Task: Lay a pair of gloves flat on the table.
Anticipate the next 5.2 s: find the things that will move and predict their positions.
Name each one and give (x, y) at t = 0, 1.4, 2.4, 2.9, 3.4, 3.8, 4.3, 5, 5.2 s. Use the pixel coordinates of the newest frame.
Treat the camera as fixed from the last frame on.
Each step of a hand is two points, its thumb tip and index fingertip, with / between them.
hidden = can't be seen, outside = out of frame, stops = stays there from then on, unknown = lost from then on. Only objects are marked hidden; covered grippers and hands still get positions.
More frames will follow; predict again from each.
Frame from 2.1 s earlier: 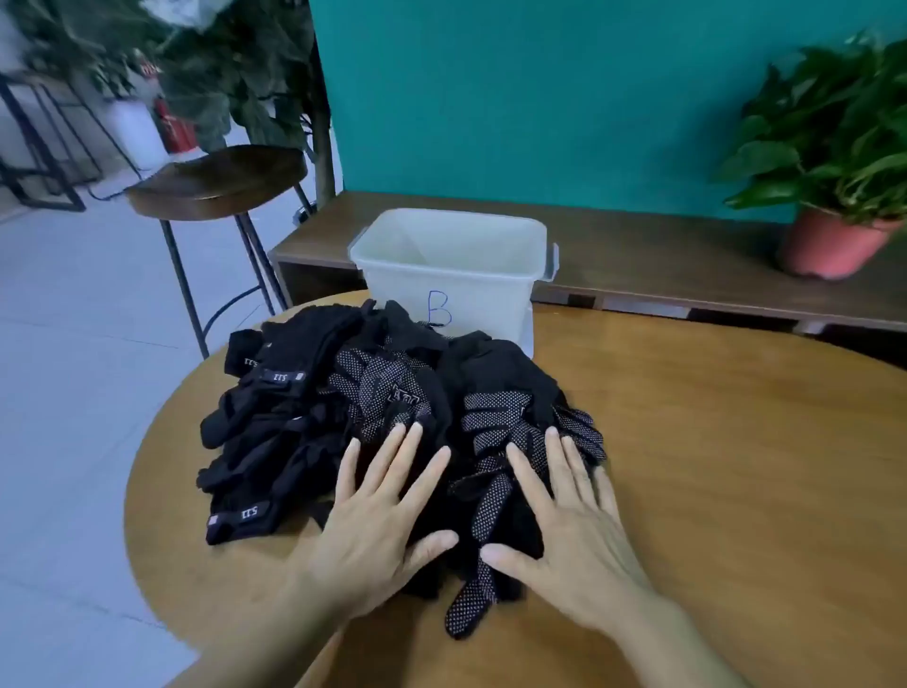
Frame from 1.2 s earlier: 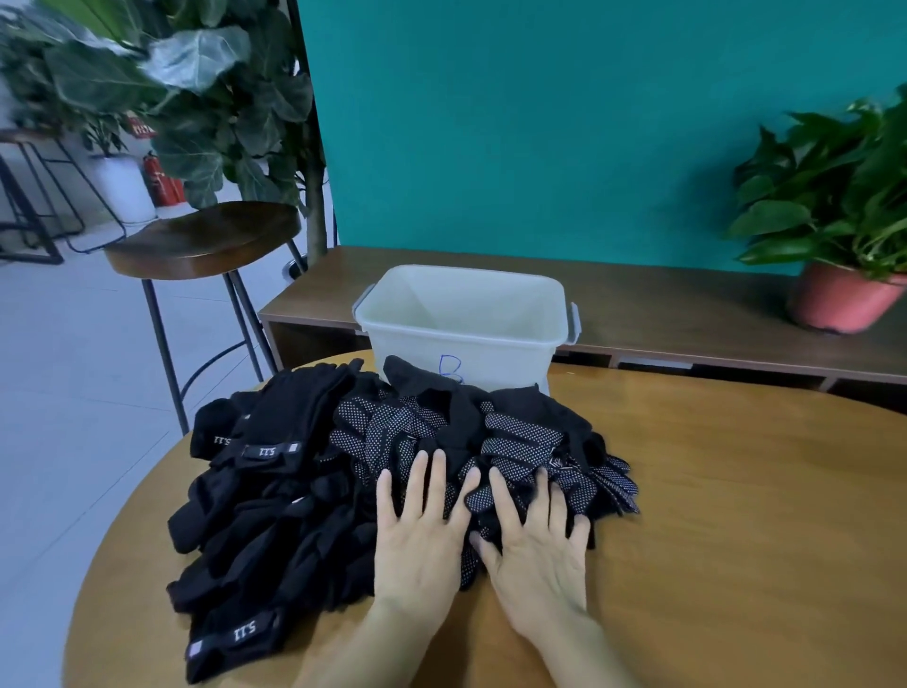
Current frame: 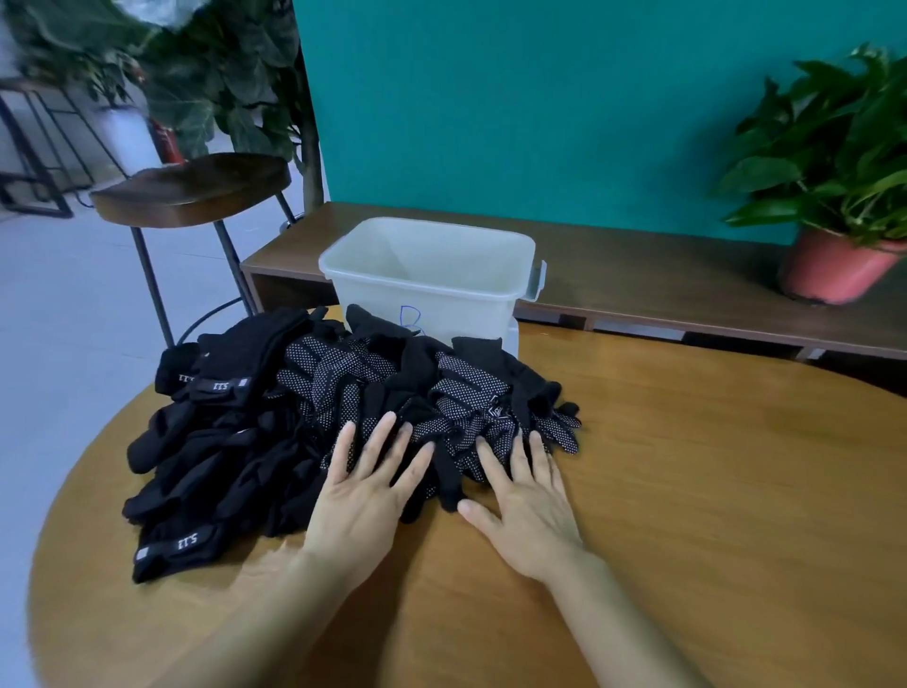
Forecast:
black dotted glove: hidden (468, 332) (682, 533) (657, 565) (663, 635) (656, 629) (663, 633) (666, 625) (666, 625)
left hand: (379, 490)/(419, 441) (436, 317)/(425, 277) (676, 463)/(672, 490) (628, 616)/(646, 603) (672, 638)/(656, 576) (710, 682)/(648, 552) outside/(653, 576) (451, 412)/(454, 383) (461, 382)/(467, 359)
right hand: (461, 491)/(480, 428) (486, 296)/(484, 291) (779, 496)/(834, 544) (734, 633)/(694, 610) (730, 628)/(718, 567) (690, 649)/(684, 552) outside/(703, 578) (557, 401)/(549, 380) (558, 362)/(551, 367)

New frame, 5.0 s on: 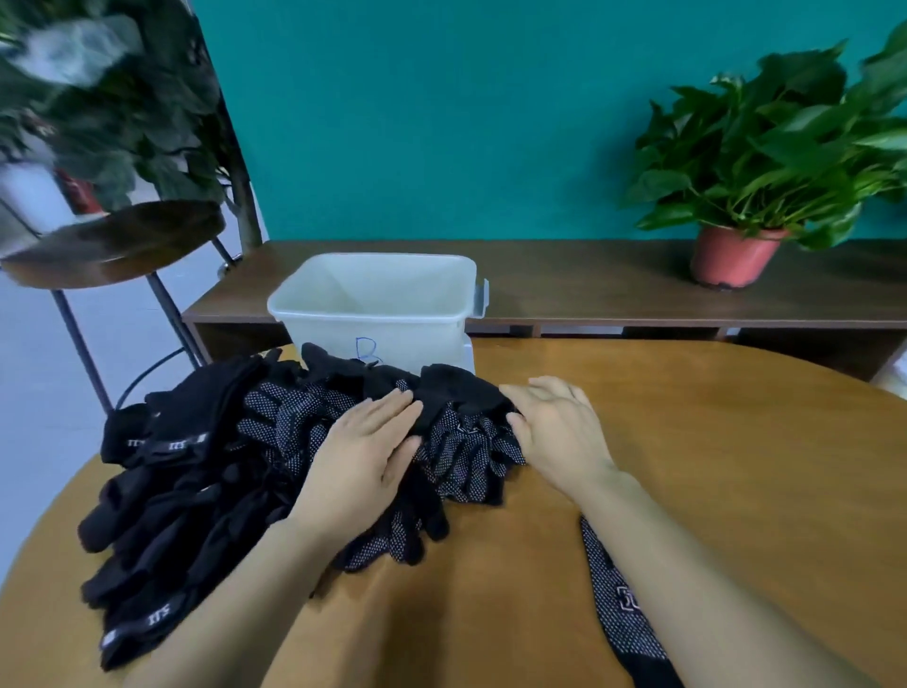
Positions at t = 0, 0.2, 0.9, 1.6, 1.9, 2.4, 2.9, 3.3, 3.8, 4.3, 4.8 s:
black dotted glove: (461, 404) (461, 404) (444, 417) (456, 390) (494, 399) (557, 446) (691, 497) (793, 460) (777, 597) (777, 623) (773, 626)
left hand: (416, 434)/(416, 406) (422, 404)/(426, 381) (377, 393)/(382, 375) (446, 360)/(440, 356) (476, 323)/(481, 329) (564, 395)/(507, 407) (681, 500)/(668, 499) (784, 469)/(791, 474) (792, 661)/(826, 642) (838, 663)/(767, 550) (845, 682)/(790, 563)
right hand: (514, 409)/(504, 390) (510, 372)/(505, 377) (476, 451)/(454, 434) (473, 359)/(474, 317) (526, 320)/(516, 336) (603, 381)/(601, 402) (760, 451)/(769, 478) (890, 441)/outside outside (840, 639)/(805, 553) (850, 625)/(820, 542)

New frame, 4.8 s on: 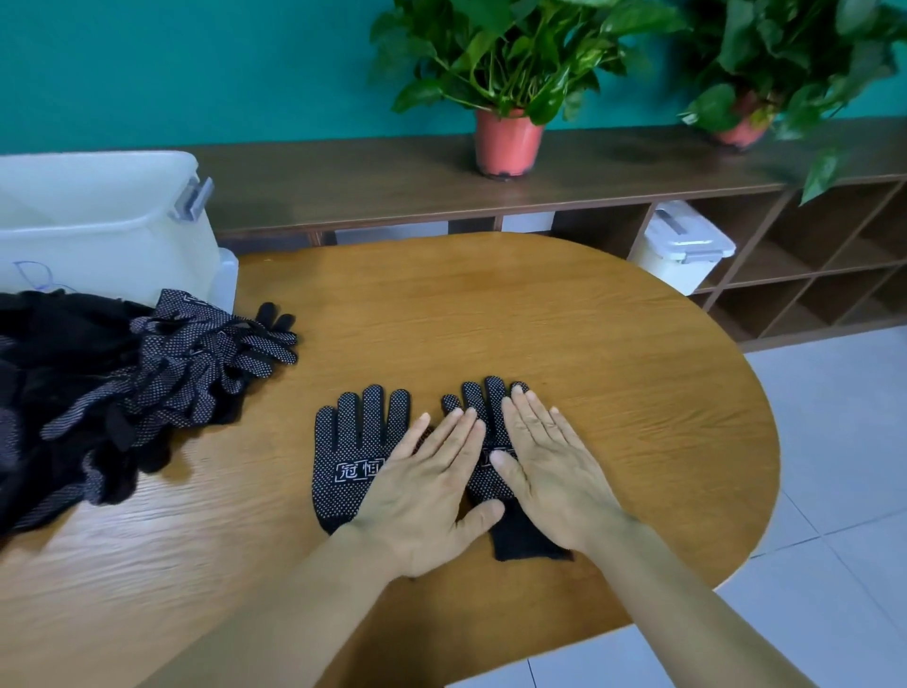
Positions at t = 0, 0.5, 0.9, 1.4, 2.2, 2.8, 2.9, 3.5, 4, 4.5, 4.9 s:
black dotted glove: (496, 468) (505, 463) (515, 453) stops
black dotted glove: hidden hidden (197, 340) (197, 340) (143, 363) (130, 358) (122, 340) (42, 365) (196, 421) (367, 394) (381, 339)
left hand: (502, 497)/(481, 413) (487, 485)/(463, 397) (190, 493)/(184, 387) (69, 349)/(64, 292) (81, 346)/(82, 314) (109, 338)/(60, 282) (84, 312)/(69, 282) outside (117, 363)/(186, 381) (317, 350)/(322, 380) (348, 297)/(365, 312)
right hand: (501, 451)/(510, 391) (484, 435)/(503, 379) (294, 384)/(306, 321) (209, 297)/(224, 274) (190, 373)/(159, 369) (120, 322)/(122, 310) (122, 308)/(129, 290) (42, 285)/(70, 295) (227, 327)/(222, 353) (395, 334)/(402, 353) (414, 293)/(413, 307)

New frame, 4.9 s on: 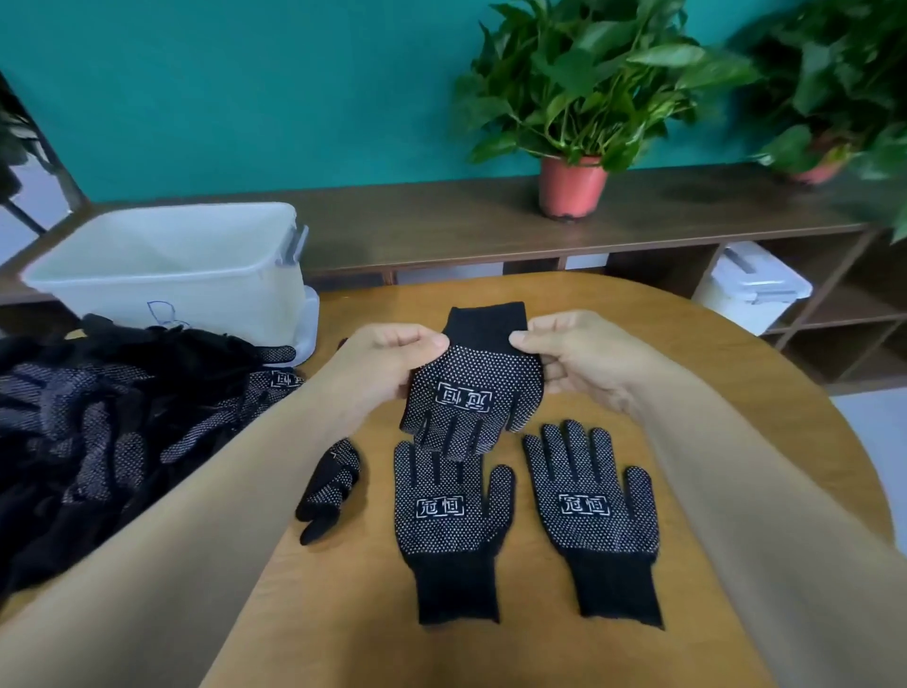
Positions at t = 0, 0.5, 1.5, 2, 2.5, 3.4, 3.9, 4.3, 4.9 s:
black dotted glove: (449, 525) (449, 525) (449, 525) (449, 525) (449, 525) hidden hidden (442, 507) (442, 489)
black dotted glove: (472, 383) (458, 381) (450, 501) (441, 504) (437, 507) (442, 515) (438, 510) (437, 490) (438, 475)
left hand: (443, 343)/(458, 358) (429, 362)/(439, 380) (417, 561)/(421, 557) (396, 563)/(403, 555) (413, 484)/(419, 434) (443, 616)/(419, 521) (429, 592)/(432, 579) (418, 525)/(410, 489) (407, 492)/(406, 462)
right hand: (505, 340)/(504, 354) (485, 356)/(483, 373) (522, 602)/(486, 548) (503, 562)/(465, 544) (445, 480)/(448, 442) (469, 546)/(477, 483) (472, 616)/(461, 530) (469, 513)/(487, 536) (478, 471)/(481, 466)

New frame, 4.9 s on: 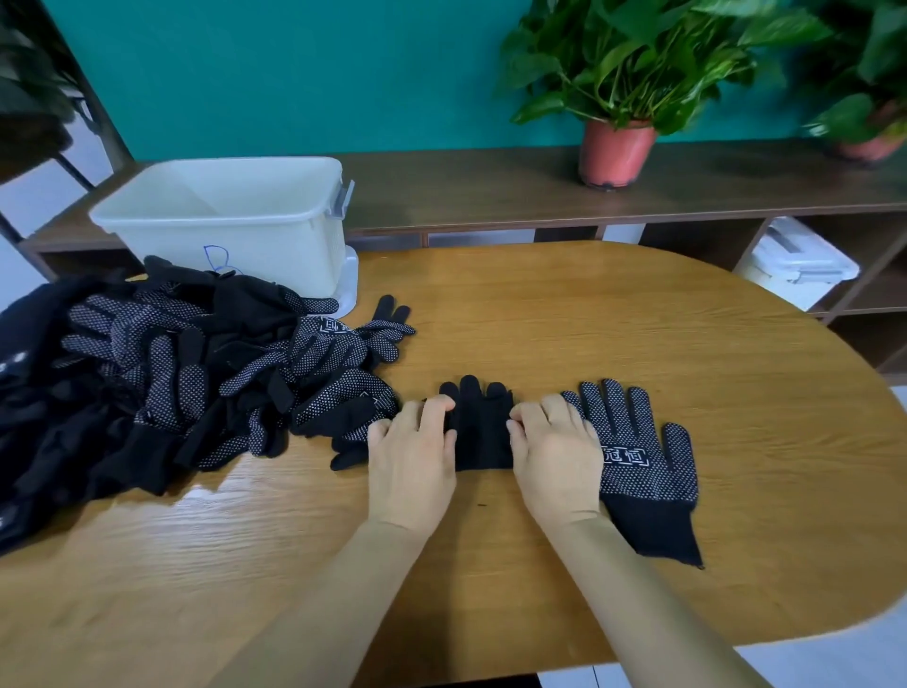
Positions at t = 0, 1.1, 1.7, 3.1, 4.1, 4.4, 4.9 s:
black dotted glove: (482, 437) (510, 315) (512, 322) stops
black dotted glove: (479, 423) (508, 311) (515, 318) stops
black dotted glove: (347, 409) (347, 409) (347, 409) (304, 353) (412, 385) (434, 399) (462, 421)
left hand: (449, 437)/(449, 408) (512, 363)/(509, 322) (234, 378)/(259, 362) (275, 342)/(285, 275) (400, 329)/(410, 319) (414, 342)/(414, 366) (435, 468)/(451, 472)
right hand: (518, 421)/(521, 417) (528, 339)/(520, 315) (379, 368)/(373, 344) (303, 289)/(315, 321) (426, 340)/(423, 342) (469, 340)/(507, 358) (501, 480)/(484, 472)

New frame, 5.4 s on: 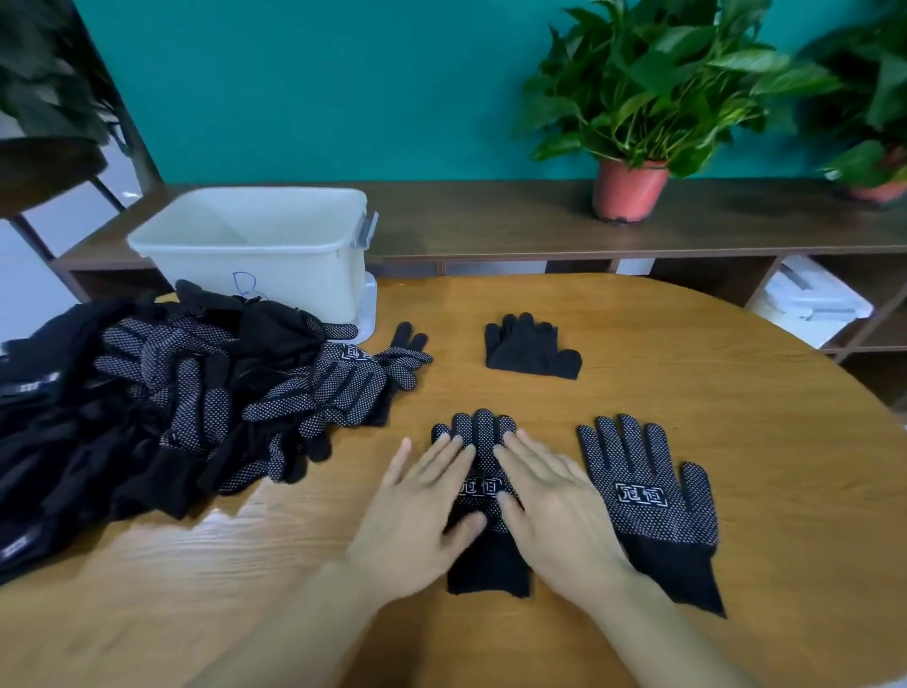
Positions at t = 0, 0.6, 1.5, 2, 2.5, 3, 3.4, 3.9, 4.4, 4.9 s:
black dotted glove: hidden hidden (320, 411) (333, 419) (330, 296) (452, 381) (493, 358) (496, 326) (492, 380) (485, 486)
left hand: (481, 507)/(475, 441) (335, 382)/(333, 348) (261, 443)/(290, 438) (321, 421)/(319, 392) (303, 272)/(310, 279) (423, 332)/(435, 349) (470, 332)/(475, 342) (472, 295)/(479, 307) (465, 373)/(466, 390) (448, 534)/(457, 516)
right hand: (505, 494)/(499, 467) (476, 401)/(481, 371) (391, 402)/(350, 393) (344, 407)/(343, 401) (356, 272)/(357, 286) (464, 321)/(484, 327) (508, 327)/(528, 338) (505, 289)/(517, 301) (503, 366)/(531, 382) (535, 610)/(501, 535)

